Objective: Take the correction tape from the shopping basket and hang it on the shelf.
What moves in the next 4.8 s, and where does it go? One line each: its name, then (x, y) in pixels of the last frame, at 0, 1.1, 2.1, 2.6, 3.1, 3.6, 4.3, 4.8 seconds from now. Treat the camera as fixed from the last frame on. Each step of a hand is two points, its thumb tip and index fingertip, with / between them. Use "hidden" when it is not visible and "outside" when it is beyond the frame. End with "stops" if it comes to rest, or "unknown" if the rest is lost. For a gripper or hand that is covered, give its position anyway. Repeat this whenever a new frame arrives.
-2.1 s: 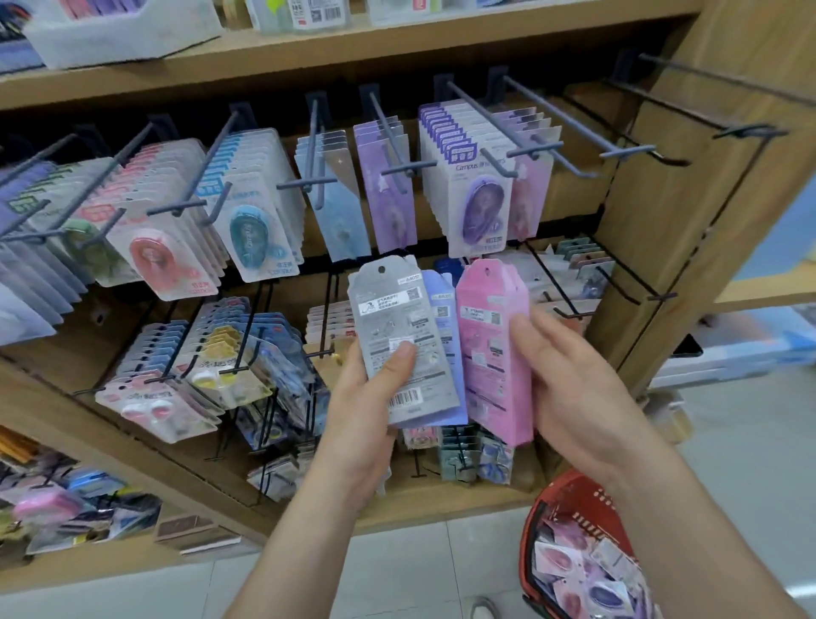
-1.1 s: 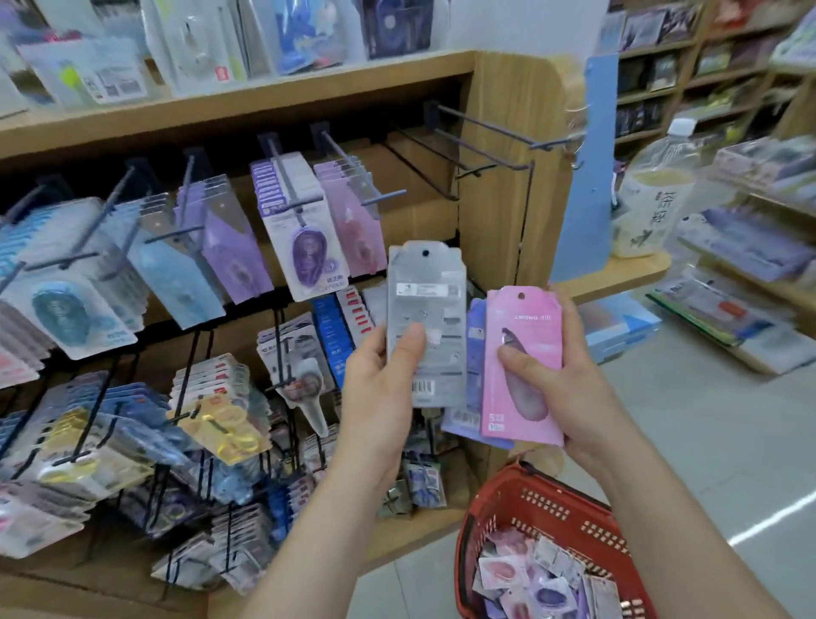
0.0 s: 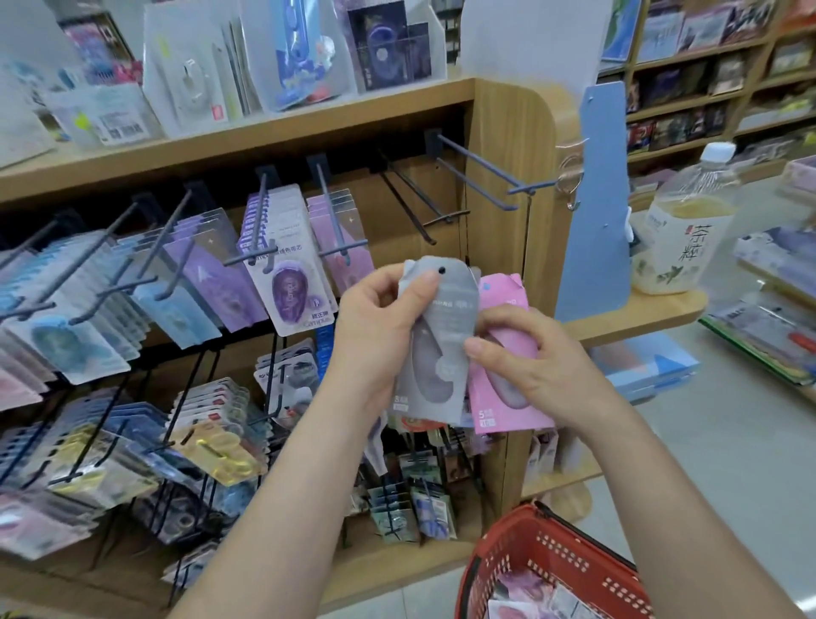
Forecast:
gray correction tape box: (435, 342) (437, 302) (406, 236) (415, 218) stops
pink correction tape box: (507, 357) (485, 376) (506, 332) (507, 319) (531, 268) (528, 258) (470, 220) (471, 194)
blue correction tape box: hidden (452, 413) (470, 334) (530, 408) (545, 372) (543, 368) (550, 341) (523, 311)
left hand: (432, 273)/(437, 276) (431, 236)/(434, 236) (404, 272)/(397, 241) (499, 270)/(502, 272) (507, 207)/(510, 226) (524, 325)/(506, 266) (457, 253)/(445, 229) (510, 262)/(509, 271)
right hand: (456, 348)/(459, 330) (461, 349)/(450, 361) (500, 341)/(532, 276) (510, 353)/(507, 294) (541, 305)/(532, 270) (539, 294)/(524, 278) (564, 329)/(551, 311) (519, 318)/(543, 271)

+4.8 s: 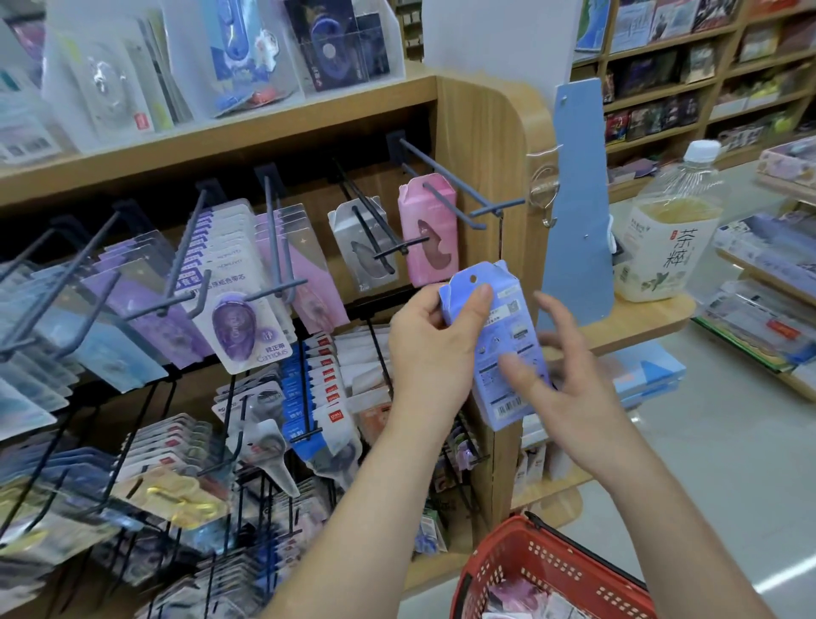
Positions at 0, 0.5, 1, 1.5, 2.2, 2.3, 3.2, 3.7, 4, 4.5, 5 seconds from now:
blue correction tape box: (500, 345) (504, 315) (498, 305) (497, 302) (442, 252) (435, 245) hidden hidden hidden hidden hidden
left hand: (483, 288)/(482, 298) (464, 269)/(484, 279) (481, 260)/(485, 266) (482, 249)/(472, 234) (436, 261)/(427, 262) (430, 255)/(419, 257) (550, 602)/(566, 603) outside/(550, 601) outside/(557, 601) outside outside
right hand: (495, 355)/(521, 296) (530, 324)/(489, 318) (535, 327)/(496, 322) (534, 315)/(502, 317) (528, 352)/(517, 340) (542, 369)/(527, 360) outside outside outside outside outside

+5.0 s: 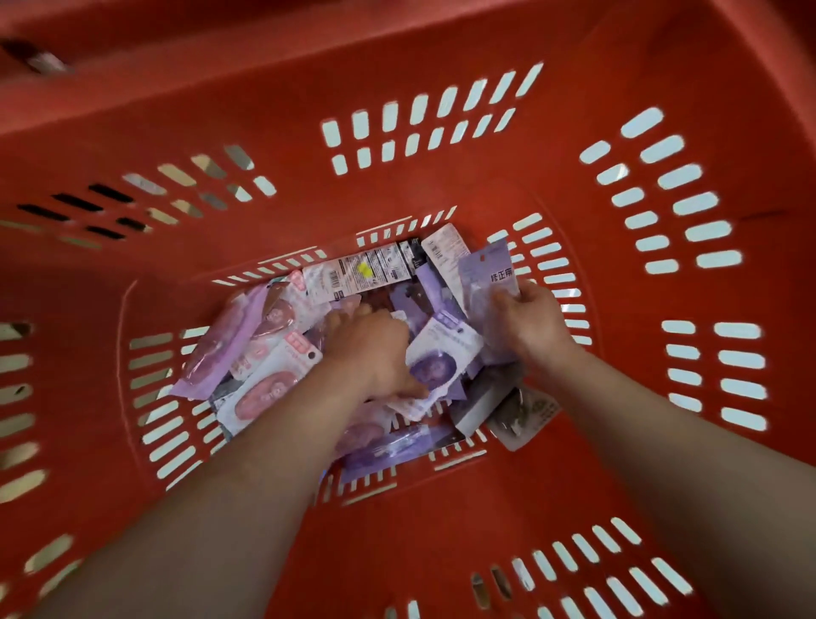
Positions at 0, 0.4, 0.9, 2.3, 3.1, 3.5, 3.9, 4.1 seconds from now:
pink Campus correction tape pack: (265, 389) (265, 389) (310, 399) hidden hidden hidden hidden hidden
purple Campus correction tape pack: (435, 365) (411, 321) (423, 371) hidden hidden hidden hidden hidden
lavender correction tape pack: (490, 291) (466, 287) hidden hidden hidden hidden hidden hidden
left hand: (431, 385)/(393, 357) (436, 351)/(440, 303) (311, 415)/(304, 346) unknown
right hand: (496, 286)/(484, 300) (442, 276)/(446, 282) (397, 336)/(442, 273) unknown

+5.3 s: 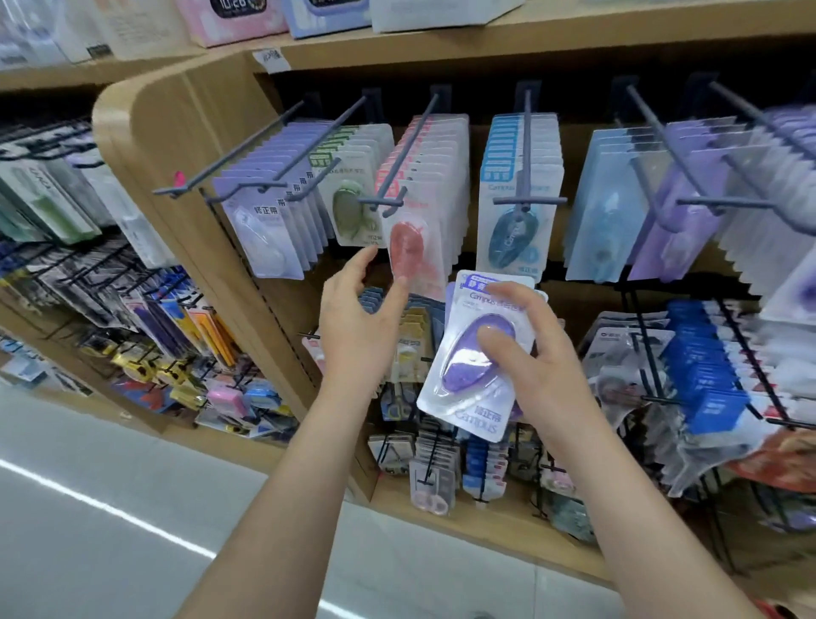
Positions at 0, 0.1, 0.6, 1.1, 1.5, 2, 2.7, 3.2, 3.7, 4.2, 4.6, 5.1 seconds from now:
purple Campus correction tape pack: (477, 355) (477, 354) (422, 338) (418, 324) (413, 338) (403, 363) (739, 378) outside outside outside outside outside
purple Campus correction tape pack: hidden hidden (483, 338) (473, 336) (464, 356) (447, 394) (681, 442) outside outside outside (808, 442) outside
lavender correction tape pack: hidden hidden (512, 372) (520, 316) (524, 330) (561, 378) (801, 469) outside outside outside outside outside
left hand: (401, 275)/(383, 249) (438, 302)/(432, 280) (442, 346)/(421, 318) (418, 331)/(364, 275) (471, 354)/(474, 349) (461, 365)/(452, 295) (789, 377)/(755, 412) outside outside outside outside outside
right hand: (481, 331)/(482, 291) (477, 339)/(503, 273) (486, 331)/(501, 268) (501, 337)/(519, 284) (498, 357)/(534, 292) (584, 382)/(561, 351) (809, 512)/(811, 463) outside outside outside outside outside

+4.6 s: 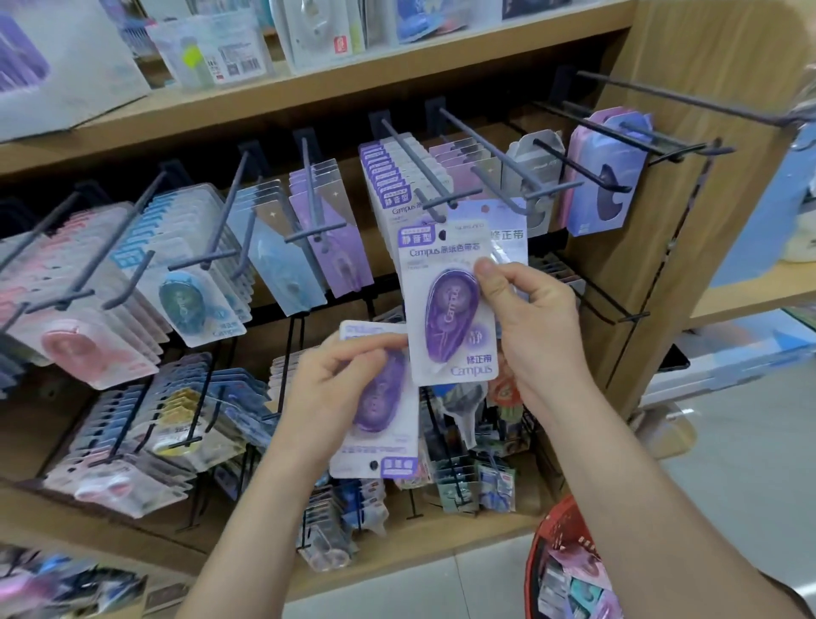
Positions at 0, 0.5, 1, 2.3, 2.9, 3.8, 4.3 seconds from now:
purple Campus correction tape pack: (449, 304) (444, 281) (442, 273) (445, 245) (445, 245) (445, 245) hidden
purple Campus correction tape pack: (376, 400) (401, 403) (414, 399) (490, 387) (465, 333) (451, 287) (434, 260)
lavender correction tape pack: (501, 249) (496, 275) (484, 316) (557, 322) (523, 325) (515, 325) (515, 320)
left hand: (396, 343)/(415, 341) (414, 319)/(426, 325) (413, 303)/(429, 309) (486, 377)/(474, 355) (456, 273)/(468, 272) (424, 260)/(438, 257) (411, 238)/(412, 250)
right hand: (473, 255)/(463, 280) (472, 281)/(451, 301) (461, 303)/(455, 339) (550, 349)/(544, 359) (495, 339)/(486, 362) (495, 311)/(481, 329) (523, 352)/(537, 307)

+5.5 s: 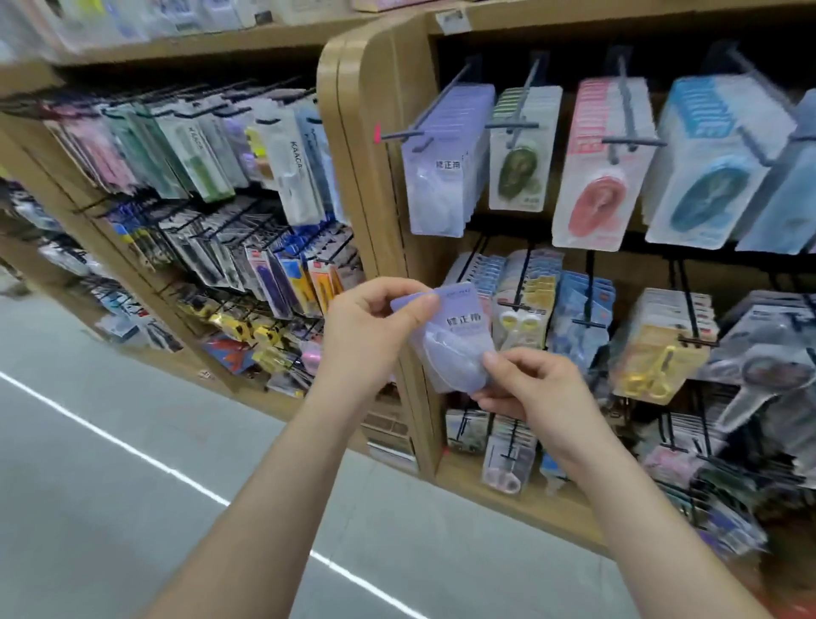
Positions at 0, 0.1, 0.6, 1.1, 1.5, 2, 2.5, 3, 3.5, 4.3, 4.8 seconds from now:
lavender correction tape pack: (450, 338) (430, 308) (420, 201) (430, 188) (423, 182) (418, 185) hidden hidden hidden hidden hidden
left hand: (431, 297)/(433, 295) (412, 262)/(415, 264) (405, 153)/(407, 148) (404, 198)/(402, 171) (401, 213)/(415, 172) (515, 353)/(539, 357) outside outside outside outside outside
right hand: (484, 356)/(475, 370) (464, 328)/(453, 343) (444, 226)/(435, 244) (453, 214)/(444, 232) (447, 215)/(436, 230) (640, 454)/(635, 439) outside outside outside outside outside

